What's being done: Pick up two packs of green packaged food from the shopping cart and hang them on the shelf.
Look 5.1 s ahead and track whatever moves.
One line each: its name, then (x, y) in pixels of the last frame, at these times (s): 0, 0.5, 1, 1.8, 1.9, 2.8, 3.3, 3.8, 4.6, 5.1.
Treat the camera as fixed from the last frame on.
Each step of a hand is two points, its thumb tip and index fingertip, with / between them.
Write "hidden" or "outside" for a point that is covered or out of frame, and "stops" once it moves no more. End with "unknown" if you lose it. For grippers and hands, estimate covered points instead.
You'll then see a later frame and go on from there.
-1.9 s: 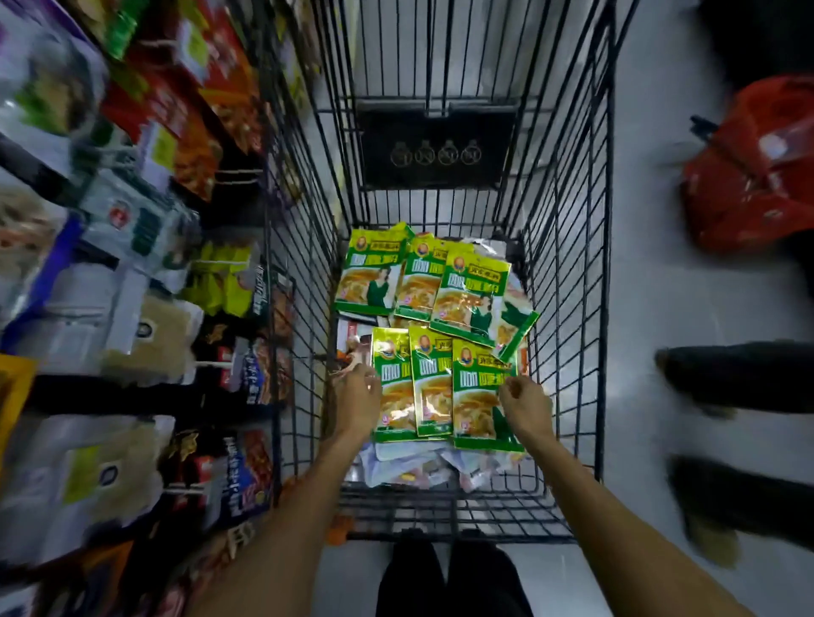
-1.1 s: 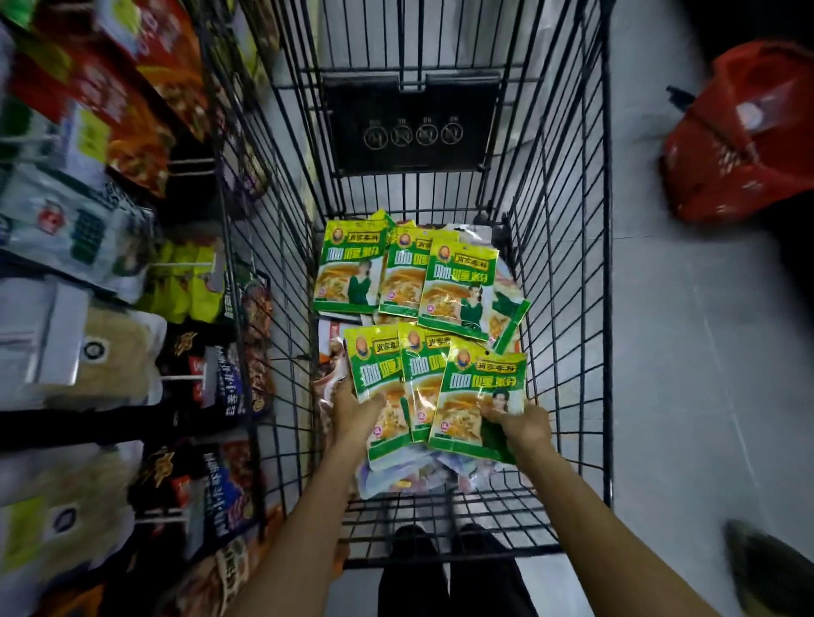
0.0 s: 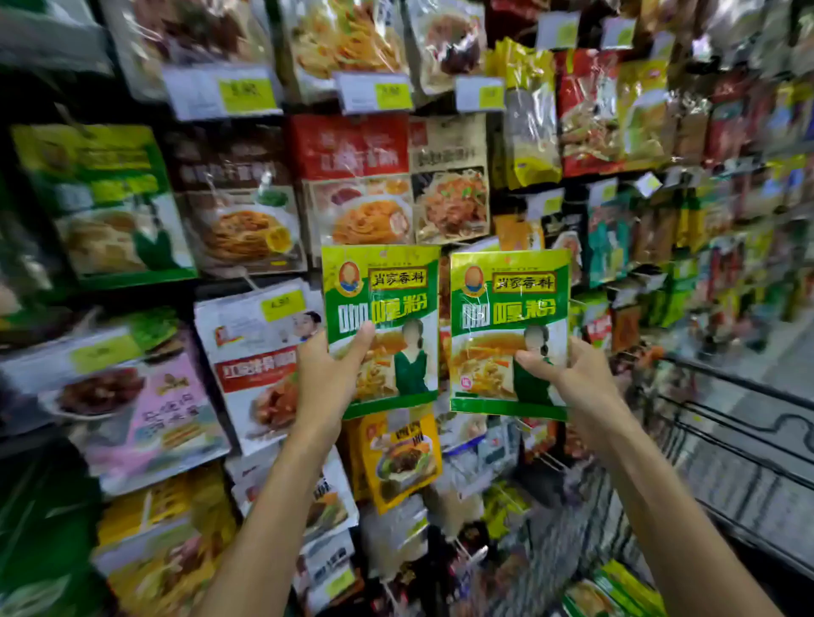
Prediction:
green and yellow curry powder packet: (382, 331) outside outside outside outside (84, 197) (97, 208) (115, 208) (101, 200) (101, 200)
green and yellow curry powder packet: (510, 333) (170, 245) (101, 208) (118, 206) (120, 204) hidden hidden hidden hidden hidden
left hand: (369, 318)/(366, 319) outside outside outside outside outside outside outside (390, 388)/(393, 403) (574, 602)/outside
right hand: (514, 351)/(521, 350) (173, 261)/(213, 265) (127, 216)/(132, 214) (143, 211)/(178, 224) (164, 209)/(181, 208) (133, 163)/(132, 200) (138, 171)/(132, 195) (144, 175)/(173, 187) (455, 375)/(444, 389) outside

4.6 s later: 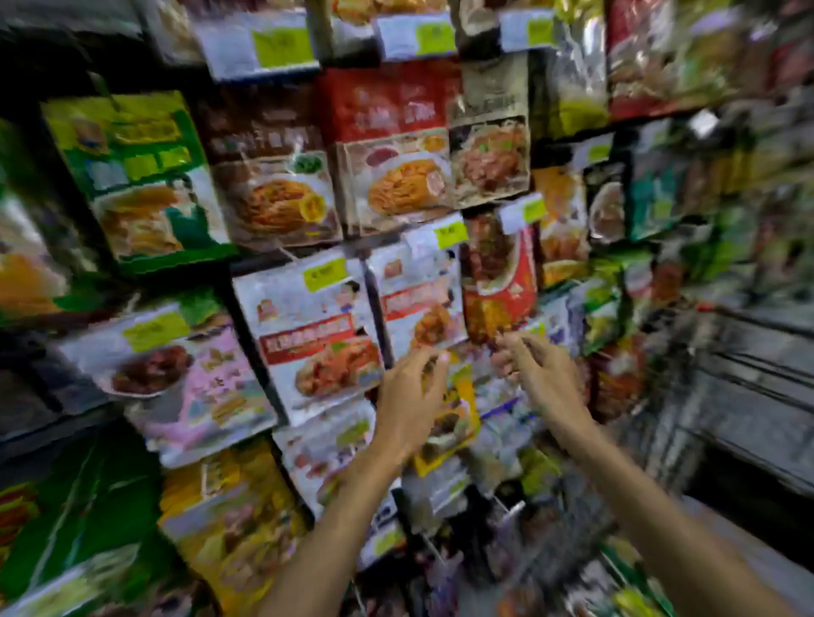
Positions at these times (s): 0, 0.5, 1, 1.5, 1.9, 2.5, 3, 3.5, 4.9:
green and yellow curry powder packet: hidden outside outside outside (626, 610) (510, 418) (150, 260) outside (81, 187)
green and yellow curry powder packet: hidden outside outside outside outside (602, 436) (345, 243) (155, 184) hidden
left hand: (443, 354)/(446, 369) (630, 558)/(634, 573) outside/(601, 612) outside outside/(610, 606) (496, 427)/(489, 406) (145, 281)/(126, 258) outside (70, 216)/(43, 200)
right hand: (508, 338)/(496, 353) outside outside outside outside (619, 458)/(618, 459) (365, 267)/(364, 263) (167, 203)/(168, 202) (101, 139)/(133, 175)

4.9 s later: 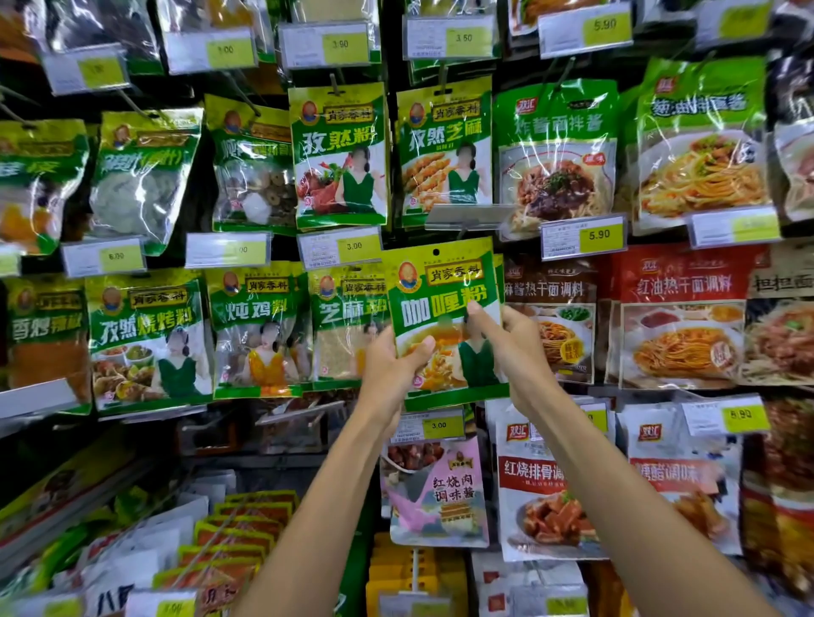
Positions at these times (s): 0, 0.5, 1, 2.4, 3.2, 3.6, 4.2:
green and yellow curry powder packet: (448, 323) (479, 319) (470, 320) hidden hidden hidden hidden
left hand: (436, 340)/(418, 323) (361, 247)/(345, 220) (356, 249)/(345, 223) outside outside outside outside
right hand: (471, 297)/(469, 315) (499, 302)/(498, 328) (487, 311)/(496, 325) outside unknown

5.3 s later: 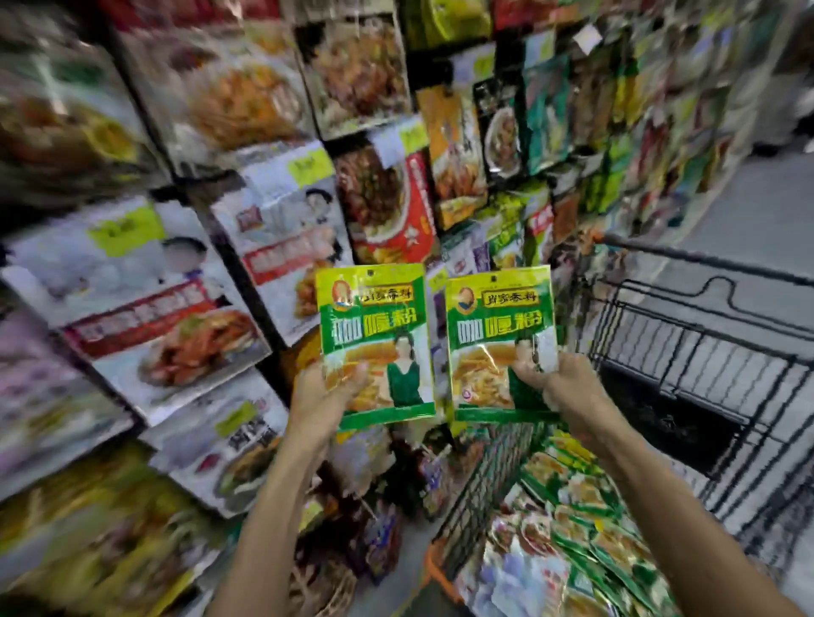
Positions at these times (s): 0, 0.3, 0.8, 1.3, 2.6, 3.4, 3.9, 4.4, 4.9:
green and yellow curry powder packet: (375, 345) (50, 297) hidden hidden outside outside outside outside hidden
green and yellow curry powder packet: (504, 343) (346, 260) outside outside hidden hidden hidden hidden hidden
left hand: (372, 360)/(368, 353) (96, 322)/(96, 302) unknown
right hand: (510, 358)/(528, 370) (353, 277)/(383, 283) outside outside outside outside outside outside (519, 409)/(512, 424)

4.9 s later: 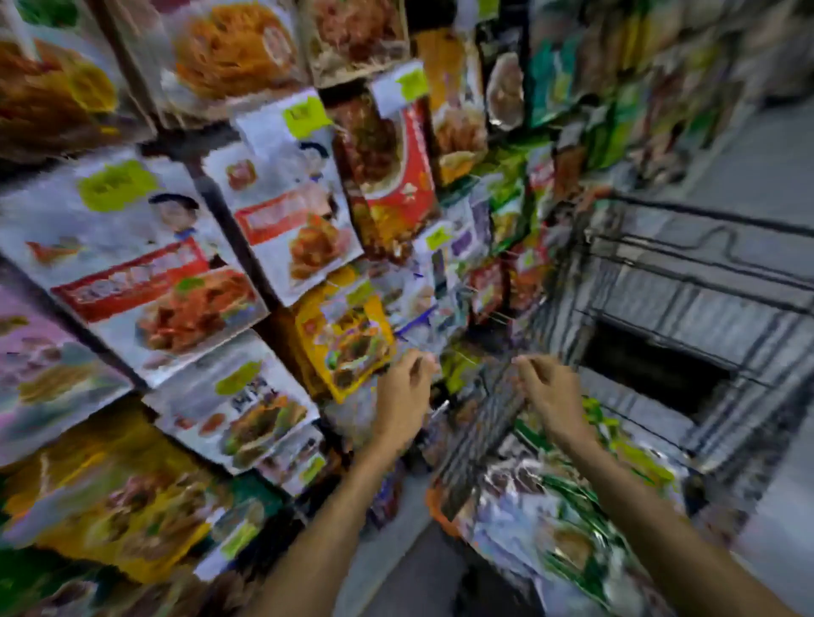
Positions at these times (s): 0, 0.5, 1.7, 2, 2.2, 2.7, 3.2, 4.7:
green and yellow curry powder packet: hidden (575, 446) (573, 464) (542, 475) (536, 483) (536, 477) (528, 475) hidden
green and yellow curry powder packet: hidden (622, 468) (626, 501) (611, 515) (607, 517) (600, 509) (613, 492) outside
left hand: (426, 360)/(437, 371) (543, 432)/(546, 441) (554, 476)/(546, 474) (522, 497)/(512, 476) (520, 484)/(507, 472) (535, 474)/(513, 465) (522, 486)/(523, 479) unknown
right hand: (517, 361)/(510, 375) (640, 512)/(631, 520) (623, 518)/(644, 534) (608, 534)/(626, 547) (602, 536)/(616, 549) (596, 528)/(611, 540) (611, 517)/(619, 516) outside

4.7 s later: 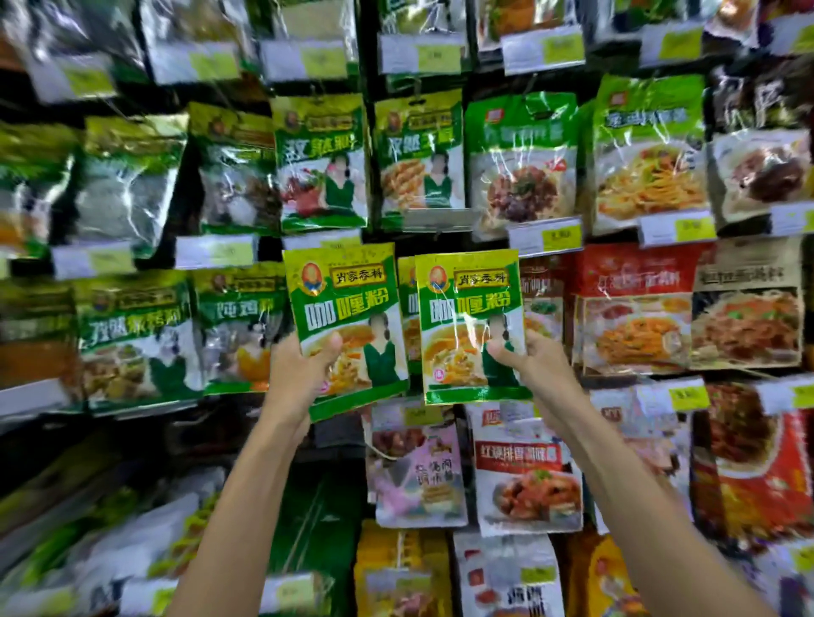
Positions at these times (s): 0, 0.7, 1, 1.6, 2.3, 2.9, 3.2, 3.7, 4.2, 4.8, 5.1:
green and yellow curry powder packet: (347, 331) (326, 307) (344, 301) (439, 334) (445, 315) (437, 312) (441, 314) (441, 314) hidden hidden hidden
green and yellow curry powder packet: (472, 327) (449, 316) (447, 313) hidden hidden hidden hidden hidden hidden hidden hidden
left hand: (339, 332)/(335, 313) (320, 307)/(317, 309) (338, 304)/(335, 301) (410, 318)/(406, 315) (339, 249)/(325, 224) (339, 251)/(327, 226) (343, 255)/(334, 227) (643, 469)/(646, 489) outside outside outside
right hand: (486, 343)/(487, 343) (460, 329)/(464, 329) (459, 331)/(462, 336) (457, 324)/(456, 348) (461, 310)/(460, 331) (456, 305)/(467, 321) (469, 317)/(473, 328) (773, 528)/(747, 542) outside outside outside

